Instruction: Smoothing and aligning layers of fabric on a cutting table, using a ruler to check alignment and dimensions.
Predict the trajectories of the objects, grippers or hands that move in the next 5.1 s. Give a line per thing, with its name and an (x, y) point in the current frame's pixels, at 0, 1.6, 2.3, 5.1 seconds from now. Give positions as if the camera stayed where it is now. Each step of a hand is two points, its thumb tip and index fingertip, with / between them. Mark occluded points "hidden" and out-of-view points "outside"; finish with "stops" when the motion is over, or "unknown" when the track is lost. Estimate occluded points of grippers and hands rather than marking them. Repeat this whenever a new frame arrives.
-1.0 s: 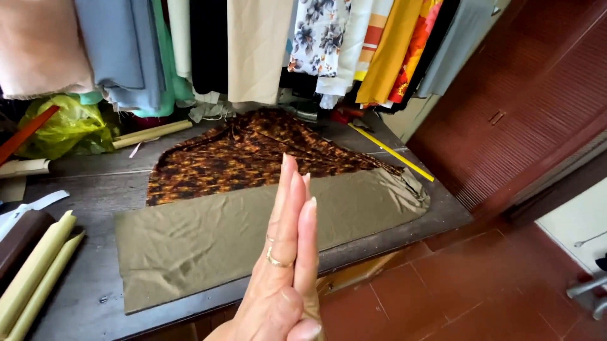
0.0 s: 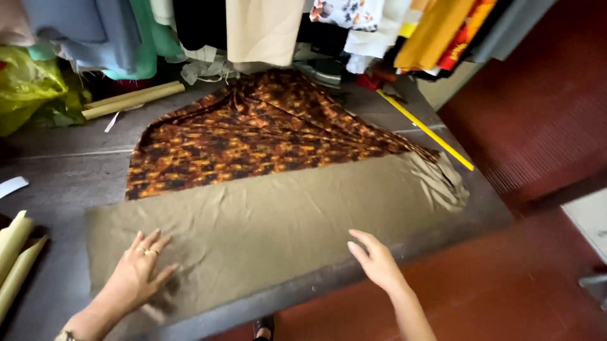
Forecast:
right hand: (351, 245)/(349, 233) (394, 164)/(393, 161) (387, 168)/(387, 164) unknown

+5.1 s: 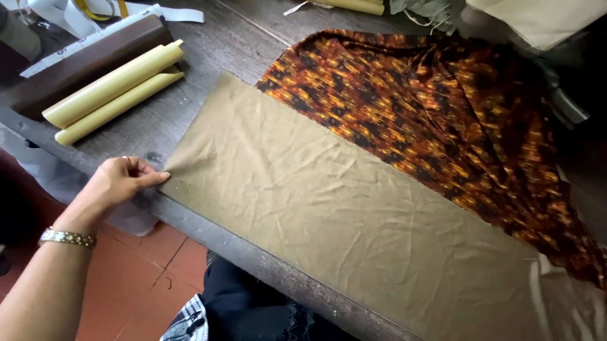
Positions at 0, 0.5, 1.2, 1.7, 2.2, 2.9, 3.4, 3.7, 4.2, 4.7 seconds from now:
orange-brown patterned fabric with olive reverse side: (365, 180) (367, 183) (377, 191) (360, 184) (390, 197) (400, 198) (457, 223) (439, 222) (421, 224) (459, 231)
left hand: (169, 177)/(153, 182) (170, 186)/(153, 184) (255, 175)/(251, 141) (262, 193)/(267, 171) (319, 290)/(324, 281) (342, 265)/(351, 262) (453, 246)/(462, 225) (477, 222)/(473, 192) (487, 223)/(481, 188) (492, 222)/(482, 187)

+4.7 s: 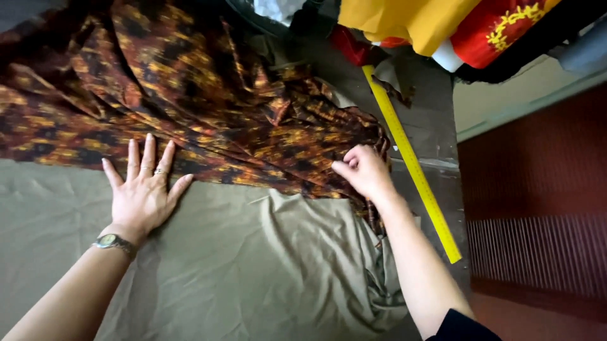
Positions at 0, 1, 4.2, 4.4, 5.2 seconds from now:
orange-brown patterned fabric with olive reverse side: (190, 199) (128, 202) (150, 194) (167, 193) (201, 213)
left hand: (192, 177)/(172, 141) (139, 173)/(130, 144) unknown
right hand: (334, 165)/(346, 162) (354, 182)/(363, 169) (391, 233)/(393, 225) (404, 258)/(402, 249) (413, 292)/(412, 282)

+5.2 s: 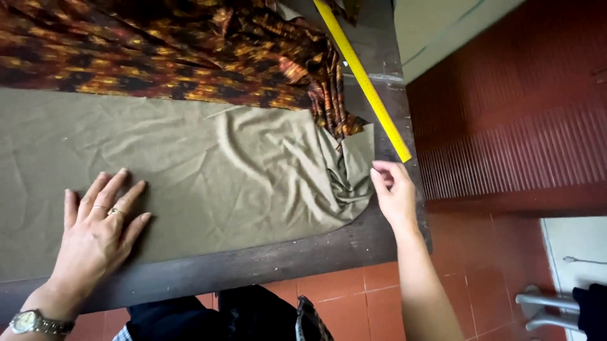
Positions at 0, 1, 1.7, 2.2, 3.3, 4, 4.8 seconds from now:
orange-brown patterned fabric with olive reverse side: (161, 123) (128, 135) (133, 136) (136, 134) (144, 131) (133, 132) (137, 129)
left hand: (147, 220)/(142, 185) (84, 273)/(84, 253) (93, 270)/(88, 258) (173, 225)/(172, 205) (272, 225)/(271, 183) stops
right hand: (374, 172)/(373, 165) (285, 242)/(284, 234) (288, 228)/(289, 229) (287, 232)/(292, 232) (323, 138)/(330, 139) (355, 124)/(351, 115) (353, 126)/(345, 111)

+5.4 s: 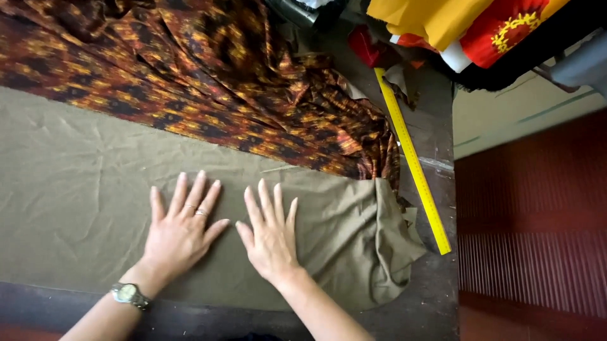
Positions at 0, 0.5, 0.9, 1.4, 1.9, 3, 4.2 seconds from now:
orange-brown patterned fabric with olive reverse side: (199, 161) (199, 161) (199, 161) (199, 161) (199, 161) (202, 164) (166, 167)
left hand: (226, 224)/(218, 183) (222, 224)/(216, 185) (222, 224)/(216, 185) (222, 224)/(215, 187) (225, 192)/(218, 160) (183, 243)/(176, 206) outside
right hand: (238, 224)/(247, 190) (324, 221)/(342, 199) (248, 196)/(256, 168) (294, 213)/(304, 187) (288, 241)/(299, 213) (368, 301)/(370, 318) (254, 253)/(241, 256)

